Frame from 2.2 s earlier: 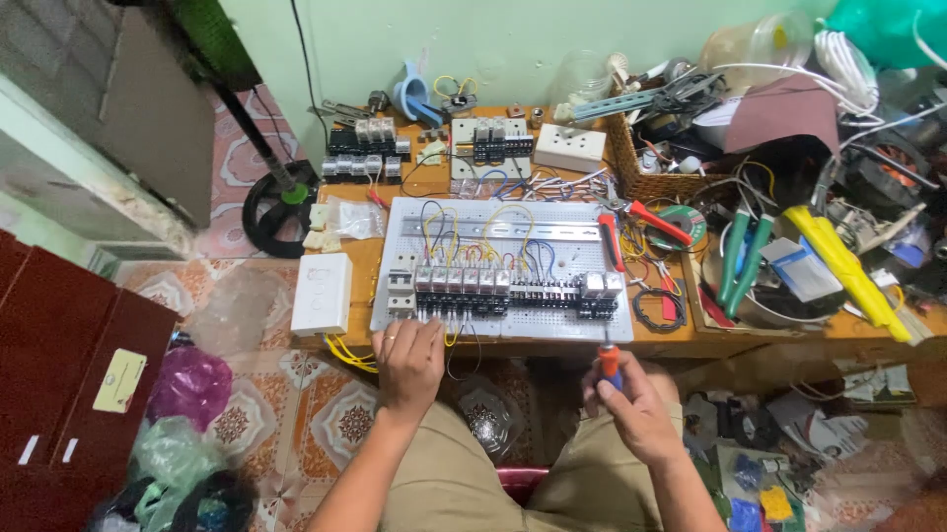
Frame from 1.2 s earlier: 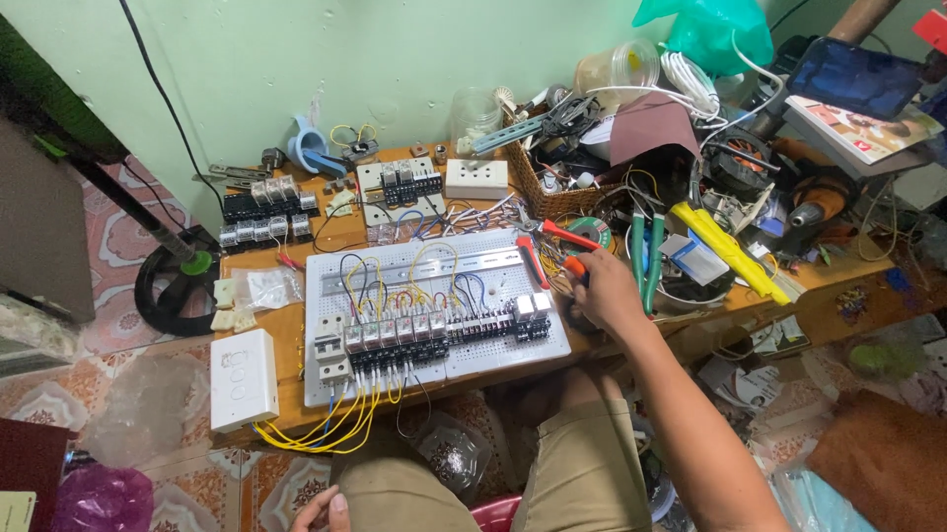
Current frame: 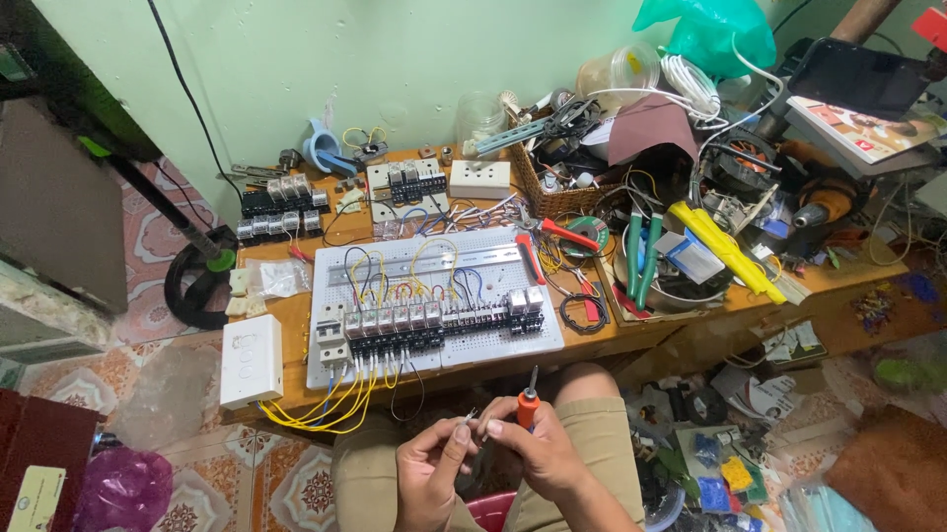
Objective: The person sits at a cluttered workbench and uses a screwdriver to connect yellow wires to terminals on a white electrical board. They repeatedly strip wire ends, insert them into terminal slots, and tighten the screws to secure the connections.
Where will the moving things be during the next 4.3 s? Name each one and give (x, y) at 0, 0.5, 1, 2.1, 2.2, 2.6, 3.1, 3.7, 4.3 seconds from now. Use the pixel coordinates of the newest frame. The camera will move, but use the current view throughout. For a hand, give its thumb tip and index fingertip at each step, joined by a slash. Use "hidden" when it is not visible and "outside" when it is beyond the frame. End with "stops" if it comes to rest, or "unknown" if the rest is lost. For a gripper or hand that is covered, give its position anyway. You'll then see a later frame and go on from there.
orange and blue screwdriver: (528, 405) (514, 404) (507, 422) (502, 416) (501, 415) (498, 416) (498, 414) (502, 376) (509, 405)
short black jumper wire with white sleeves: (475, 421) (464, 425) (461, 434) (463, 443) (463, 443) (460, 442) (461, 442) (446, 384) (426, 356)
left hand: (464, 429)/(476, 423) (457, 439)/(459, 428) (456, 441)/(458, 442) (459, 452)/(459, 457) (458, 450)/(459, 459) (458, 450)/(466, 441) (458, 449)/(462, 453) (451, 396)/(455, 402) (428, 367)/(432, 366)
right hand: (487, 421)/(483, 433) (473, 422)/(473, 417) (466, 435)/(469, 433) (465, 430)/(467, 435) (465, 430)/(468, 433) (462, 429)/(464, 434) (460, 428)/(462, 433) (470, 387)/(466, 381) (482, 416)/(479, 418)

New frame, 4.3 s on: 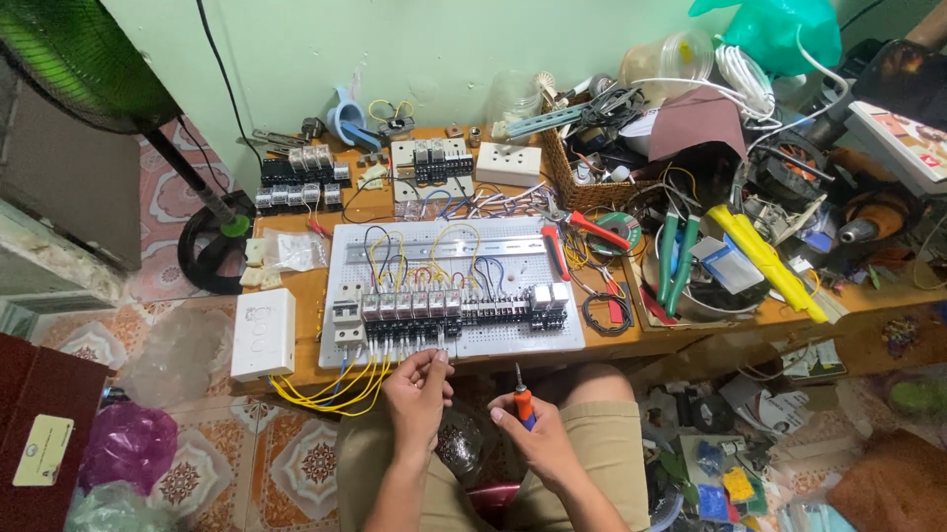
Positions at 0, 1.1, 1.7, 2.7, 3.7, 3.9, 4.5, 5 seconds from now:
orange and blue screwdriver: (522, 402) (523, 420) (518, 419) (515, 423) (507, 428) stops
right hand: (494, 411)/(490, 412) (499, 433)/(498, 434) (496, 432)/(494, 435) (492, 435)/(492, 438) (489, 443)/(501, 452) (488, 444)/(501, 453) (487, 446)/(500, 455) (490, 445)/(507, 447)

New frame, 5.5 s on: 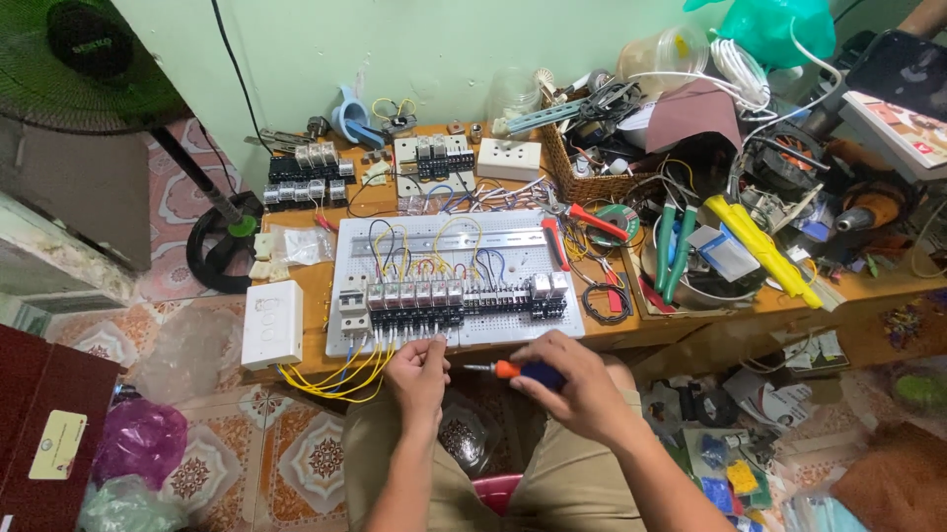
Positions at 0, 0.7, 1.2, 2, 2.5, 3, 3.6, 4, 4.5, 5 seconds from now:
orange and blue screwdriver: (511, 369) (440, 295) (445, 296) hidden hidden hidden hidden hidden hidden hidden
right hand: (513, 383)/(514, 361) (440, 301)/(434, 284) (441, 305)/(435, 291) (431, 301)/(421, 287) (433, 305)/(428, 284) (433, 308)/(427, 286) (432, 309)/(419, 281) (422, 309)/(422, 288) (427, 306)/(428, 284) (423, 305)/(420, 284)

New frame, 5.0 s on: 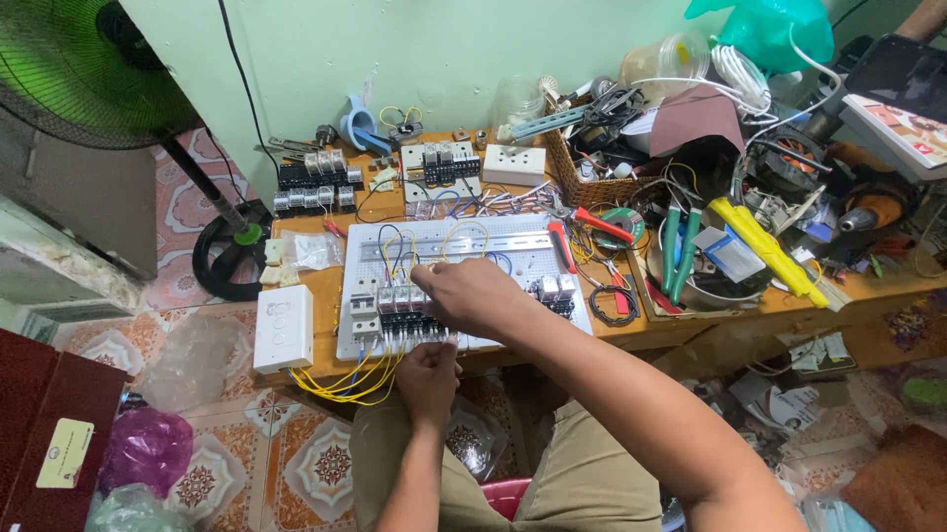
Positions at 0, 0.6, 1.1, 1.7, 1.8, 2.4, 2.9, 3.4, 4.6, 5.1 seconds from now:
right hand: (434, 304)/(430, 284) (435, 306)/(433, 284) (438, 304)/(434, 288) (433, 307)/(438, 287) (438, 307)/(440, 288) (444, 306)/(447, 287) (443, 305)/(446, 295) (438, 301)/(450, 294) (446, 300)/(447, 284) (444, 299)/(445, 284)

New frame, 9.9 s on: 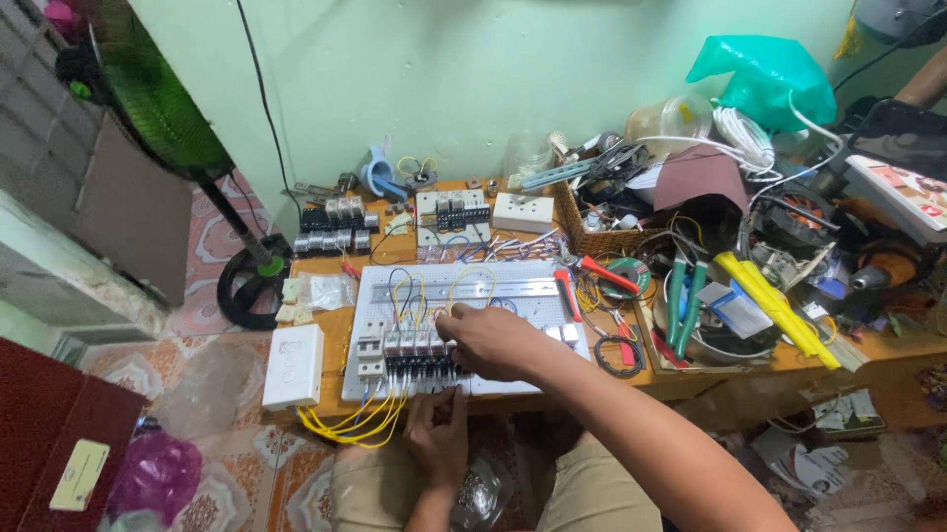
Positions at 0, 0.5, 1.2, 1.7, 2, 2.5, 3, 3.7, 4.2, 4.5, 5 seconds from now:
right hand: (458, 351)/(454, 339) (452, 362)/(455, 344) (453, 362)/(456, 345) (458, 365)/(462, 348) (461, 364)/(463, 349) (461, 365)/(461, 349) (439, 349)/(453, 337) (437, 354)/(440, 341) (436, 358)/(451, 343) (444, 352)/(459, 339) (447, 350)/(451, 340)

